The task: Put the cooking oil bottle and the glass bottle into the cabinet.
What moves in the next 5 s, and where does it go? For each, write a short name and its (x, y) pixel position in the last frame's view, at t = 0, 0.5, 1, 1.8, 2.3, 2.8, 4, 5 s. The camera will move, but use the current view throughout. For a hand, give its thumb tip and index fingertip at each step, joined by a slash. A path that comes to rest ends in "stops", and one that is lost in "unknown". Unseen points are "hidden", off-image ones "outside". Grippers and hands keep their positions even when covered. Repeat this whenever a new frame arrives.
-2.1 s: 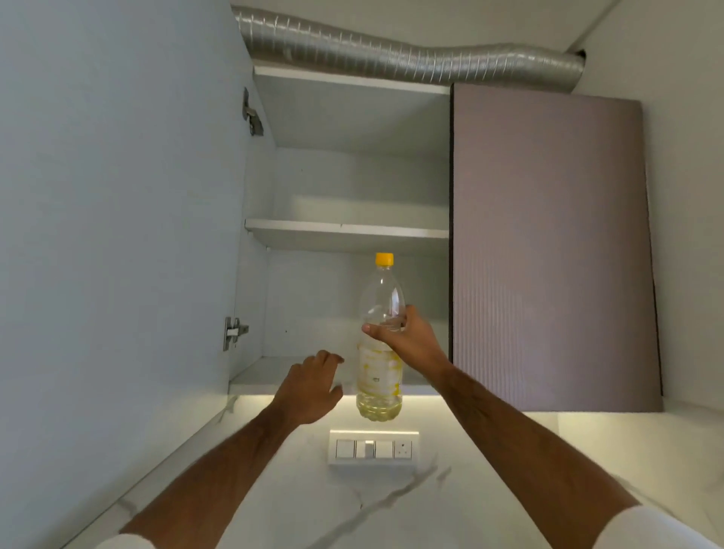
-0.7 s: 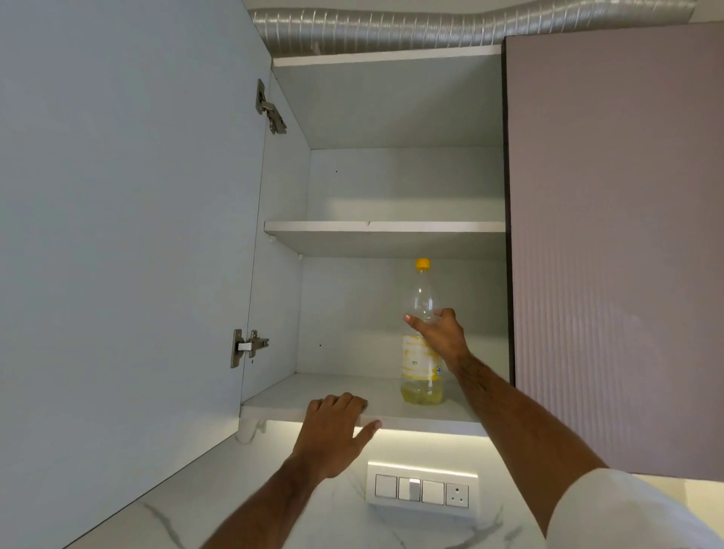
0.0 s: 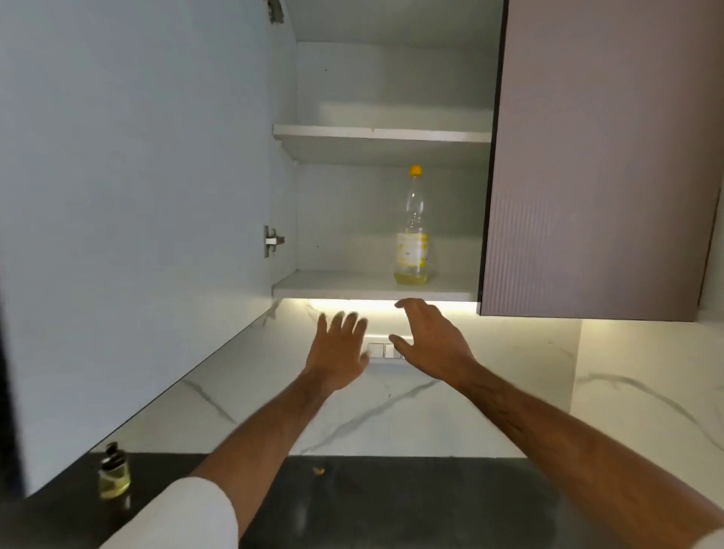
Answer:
small glass bottle with black top: (113, 473) (113, 473) (113, 473) (113, 473) (113, 473) (110, 474) outside outside
left hand: (367, 352)/(360, 324) outside outside outside outside outside outside unknown
right hand: (392, 334)/(400, 304) outside/(241, 529) outside (11, 532)/(51, 508) (71, 489)/(116, 462) (84, 476)/(120, 459) outside unknown

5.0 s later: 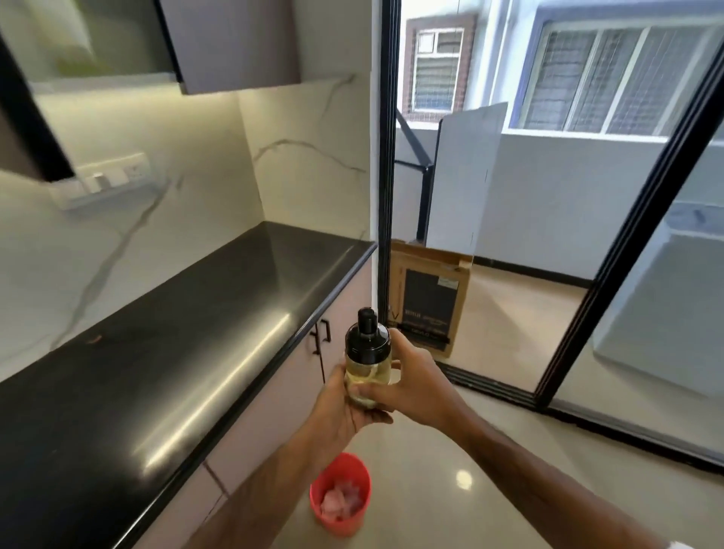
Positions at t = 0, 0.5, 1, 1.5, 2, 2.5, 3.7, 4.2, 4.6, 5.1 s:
small glass bottle with black top: (368, 360) (352, 195) (303, 84) (200, 31) (96, 16) (40, 21) (52, 6) stops
mauve cabinet door with white inside: (23, 125) (23, 125) (23, 125) (23, 125) (23, 125) (23, 125) (23, 125) (23, 125) (23, 125) outside
left hand: (351, 358)/(382, 369) (319, 193)/(338, 211) (252, 107)/(252, 112) (94, 75)/(68, 62) (40, 70)/(28, 76) (46, 67)/(20, 83) (61, 90)/(23, 80) (112, 154)/(81, 137) outside outside
right hand: (352, 390)/(366, 338) (337, 208)/(341, 184) (289, 104)/(284, 85) (176, 53)/(172, 33) (64, 37)/(64, 23) outside/(5, 30) (50, 69)/(44, 47) (88, 45)/(59, 8) outside outside

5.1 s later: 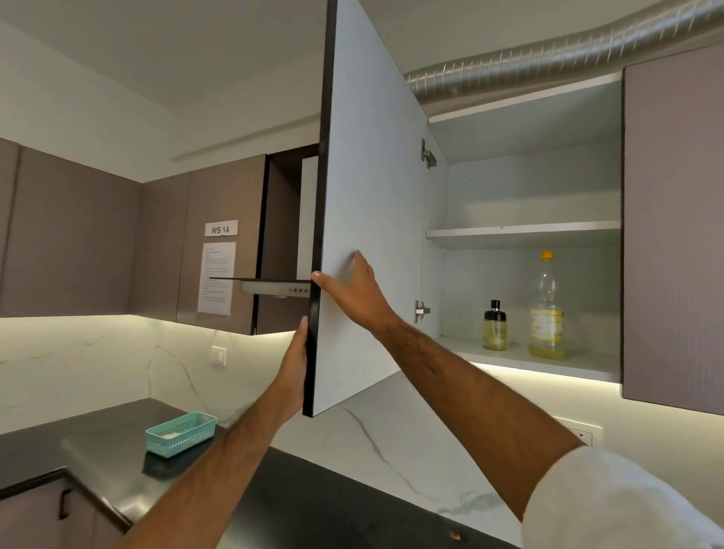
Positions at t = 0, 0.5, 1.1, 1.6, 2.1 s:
mauve cabinet door with white inside: (370, 215) (428, 210) (496, 224) (497, 231) (496, 232)
left hand: (310, 321)/(330, 336) (425, 333)/(419, 328) (554, 379)/(544, 316) (517, 375)/(526, 314) (517, 377)/(525, 317)
right hand: (312, 272)/(356, 248) (415, 279)/(443, 224) (580, 287)/(615, 236) (555, 343)/(577, 278) (567, 358)/(574, 287)

